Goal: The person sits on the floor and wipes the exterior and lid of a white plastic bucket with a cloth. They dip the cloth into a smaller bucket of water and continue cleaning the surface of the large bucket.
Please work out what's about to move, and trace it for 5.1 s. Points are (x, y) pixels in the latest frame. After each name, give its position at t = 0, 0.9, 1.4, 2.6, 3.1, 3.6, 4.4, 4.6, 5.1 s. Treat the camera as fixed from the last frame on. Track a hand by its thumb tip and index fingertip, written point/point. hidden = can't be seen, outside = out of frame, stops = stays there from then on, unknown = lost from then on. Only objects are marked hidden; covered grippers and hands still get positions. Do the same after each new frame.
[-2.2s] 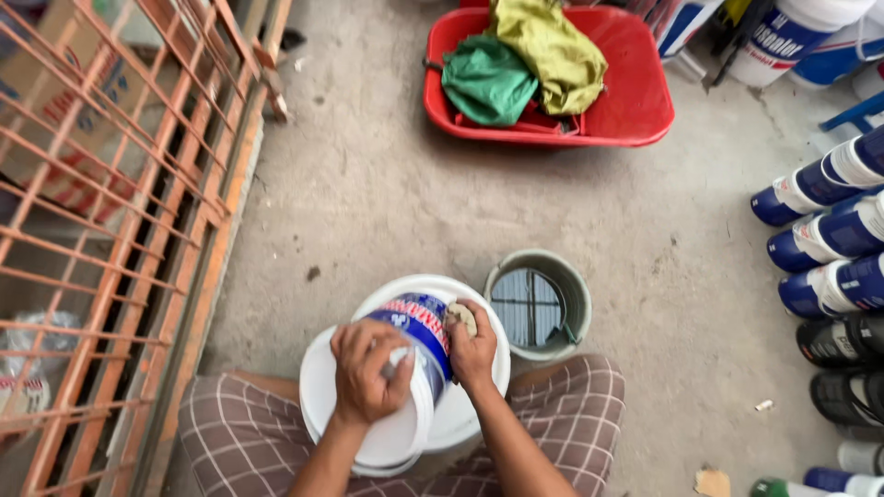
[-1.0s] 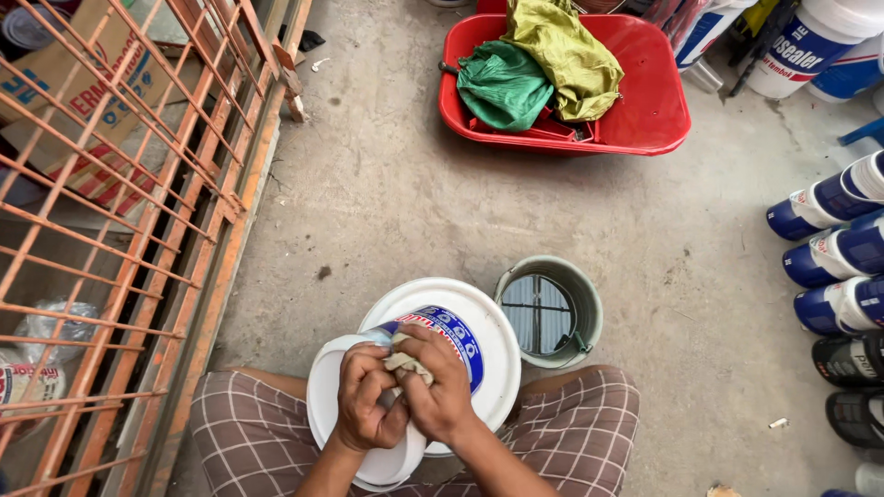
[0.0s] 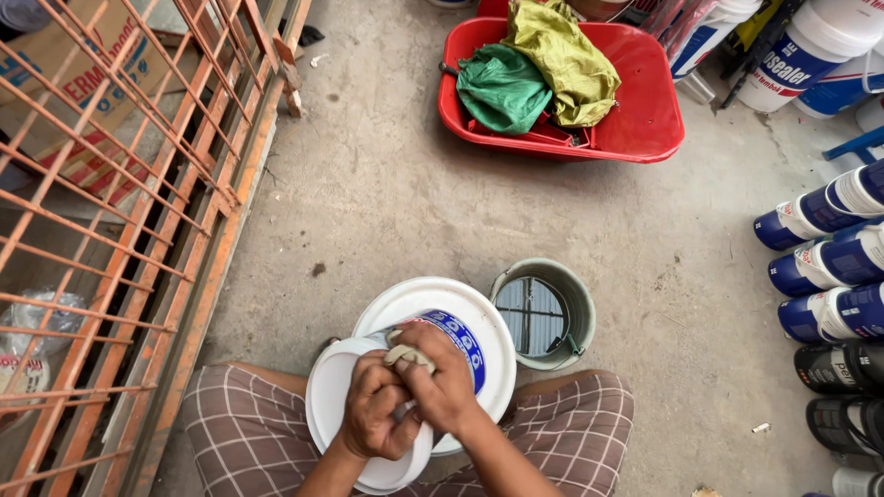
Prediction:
beige wiping cloth: (407, 356) (470, 329) (439, 339) (445, 315) (414, 337) (460, 304) (432, 320) (451, 317) (427, 327)
left hand: (419, 414)/(413, 397) (409, 340)/(396, 356) (397, 376)/(388, 361) (390, 360)/(385, 354) (382, 366)/(377, 361) (376, 360)/(372, 349) (408, 346)/(403, 340) (398, 355)/(394, 347) (397, 355)/(392, 346)
right hand: (403, 362)/(393, 344) (474, 330)/(469, 320) (439, 343)/(425, 353) (450, 315)/(447, 300) (418, 346)/(405, 328) (463, 305)/(454, 302) (438, 320)/(427, 312) (463, 310)/(455, 298) (433, 324)/(422, 315)

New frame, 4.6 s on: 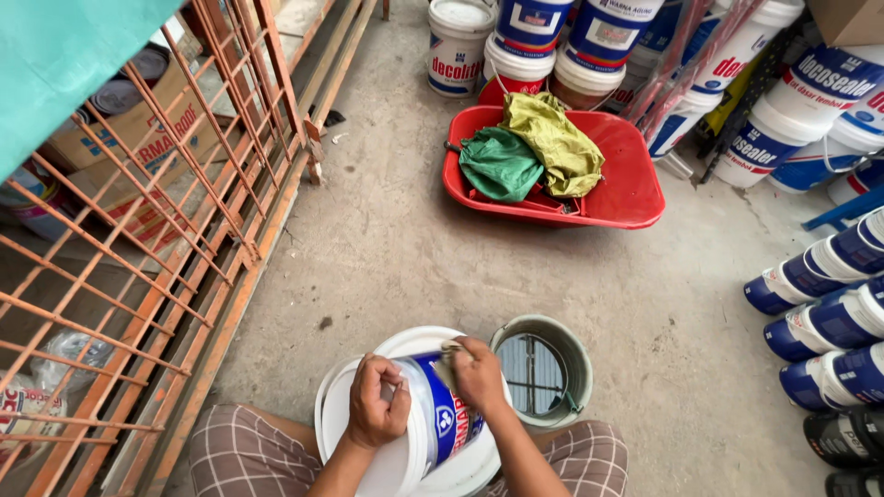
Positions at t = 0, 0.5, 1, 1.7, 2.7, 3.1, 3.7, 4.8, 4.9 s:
small white paint pail with blue label: (403, 418) (387, 421) (405, 419) (405, 421) (405, 436) (399, 427) stops
beige wiping cloth: (449, 359) (427, 365) (459, 354) (461, 357) (469, 366) (433, 396) (443, 371) (422, 385) (436, 379)
left hand: (400, 385)/(396, 377) (398, 385)/(395, 376) (405, 390)/(398, 384) (403, 401)/(398, 398) (400, 389)/(396, 391) (421, 407)/(422, 395) (427, 420)/(423, 421) (424, 421)/(417, 422) (419, 424)/(413, 424)
right hand: (460, 352)/(452, 342) (431, 362)/(422, 354) (464, 350)/(461, 341) (471, 350)/(462, 346) (475, 364)/(471, 354) (434, 407)/(426, 384) (456, 375)/(442, 362) (427, 389)/(414, 376) (449, 376)/(438, 360)

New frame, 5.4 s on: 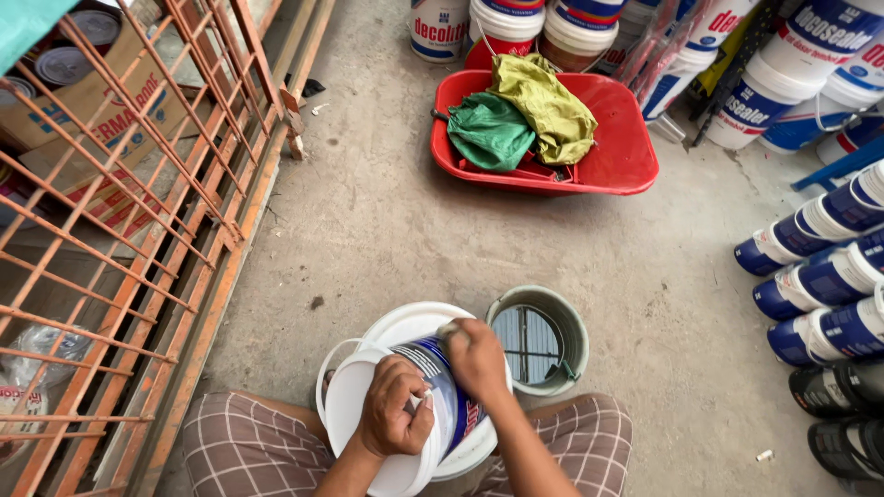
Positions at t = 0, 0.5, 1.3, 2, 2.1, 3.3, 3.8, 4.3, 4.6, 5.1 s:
beige wiping cloth: (449, 334) (409, 358) (432, 341) (443, 346) (448, 349) (443, 354) (449, 345) (465, 337) (478, 352) (454, 361)
left hand: (426, 398)/(420, 396) (410, 409)/(405, 405) (388, 412)/(394, 405) (418, 392)/(409, 398) (431, 395)/(413, 398) (448, 426)/(432, 436) (459, 448)/(445, 443) (422, 398)/(423, 376) (418, 384)/(414, 383) (427, 406)/(421, 398)
right hand: (454, 332)/(451, 324) (422, 370)/(405, 351) (442, 335)/(434, 327) (451, 341)/(446, 327) (457, 343)/(451, 330) (462, 357)/(449, 341) (465, 346)/(447, 336) (469, 332)/(463, 328) (484, 347)/(478, 337) (470, 370)/(452, 352)

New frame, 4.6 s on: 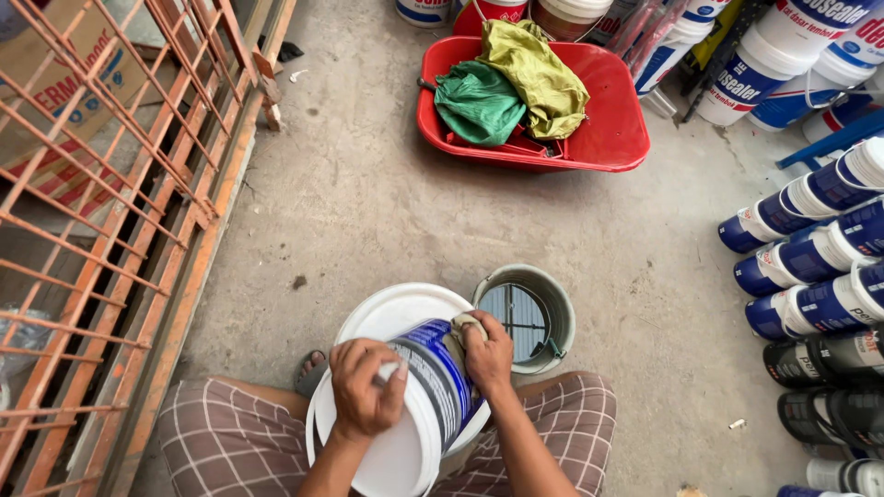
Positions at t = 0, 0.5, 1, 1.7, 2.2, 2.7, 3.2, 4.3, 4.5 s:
small white paint pail with blue label: (402, 400) (385, 385) (388, 391) (395, 390) (394, 399) (398, 406) (406, 401) (394, 385) (384, 391)
beige wiping cloth: (464, 331) (440, 342) (436, 339) (441, 321) (416, 349) (439, 325) (464, 336) (454, 320) (417, 353)
left hand: (402, 369)/(398, 367) (412, 391)/(405, 383) (418, 392)/(412, 390) (420, 395)/(414, 396) (439, 405)/(431, 407) (429, 405)/(422, 392) (442, 401)/(420, 398) (415, 406)/(413, 395) (410, 415)/(409, 407)
right hand: (471, 327)/(465, 316) (457, 351)/(438, 333) (455, 341)/(434, 331) (458, 314)/(439, 313) (419, 351)/(406, 351) (448, 319)/(438, 315) (476, 334)/(465, 321) (467, 314)/(459, 308) (431, 366)/(414, 352)

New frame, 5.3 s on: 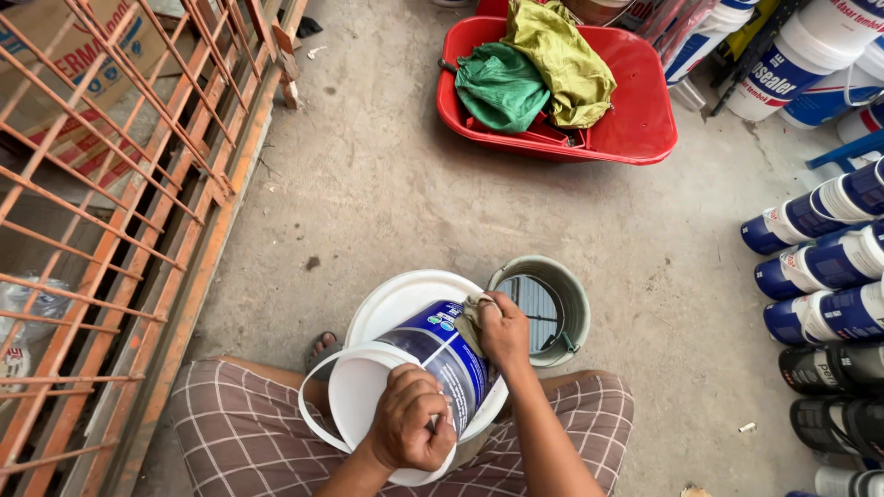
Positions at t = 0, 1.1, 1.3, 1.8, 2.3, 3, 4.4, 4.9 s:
small white paint pail with blue label: (414, 382) (412, 389) (414, 390) (422, 389) (418, 397) (403, 372) (426, 357) (438, 336)
beige wiping cloth: (472, 315) (446, 315) (450, 308) (467, 311) (475, 325) (460, 326) (489, 319) (507, 290)
left hand: (443, 414)/(442, 411) (447, 415)/(448, 409) (453, 422)/(453, 401) (442, 357)/(417, 332) (452, 384)/(433, 376) (439, 400)/(432, 388) (467, 335)/(476, 313) (491, 310)/(494, 282)
right hand: (487, 304)/(478, 301) (457, 318)/(440, 314) (454, 298)/(442, 303) (474, 304)/(465, 298) (483, 321)/(473, 311) (472, 331)/(461, 311) (499, 325)/(495, 305) (508, 290)/(507, 276)

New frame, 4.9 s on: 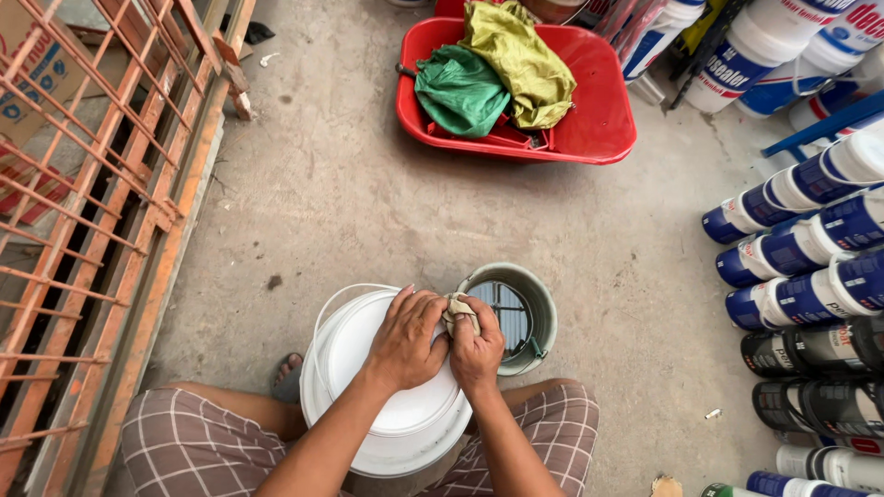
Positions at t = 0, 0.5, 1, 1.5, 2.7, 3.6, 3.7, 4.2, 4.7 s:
small white paint pail with blue label: (391, 366) (370, 369) (367, 374) (367, 374) (367, 374) (373, 371) (374, 370) stops
beige wiping cloth: (460, 313) (438, 315) (449, 334) (502, 355) (466, 377) (453, 403) (453, 403) (453, 403) hidden
left hand: (444, 336)/(447, 307) (424, 342)/(424, 310) (433, 361)/(440, 322) (491, 384)/(508, 350) (453, 406)/(450, 364) (457, 374)/(458, 325) (426, 371)/(425, 322) (353, 379)/(345, 330) (362, 371)/(351, 322)
right hand: (461, 314)/(460, 299) (443, 314)/(440, 300) (452, 324)/(449, 309) (501, 362)/(499, 328) (470, 389)/(466, 367) (478, 351)/(475, 334) (454, 345)/(450, 328) (383, 353)/(379, 335) (373, 385)/(408, 337)

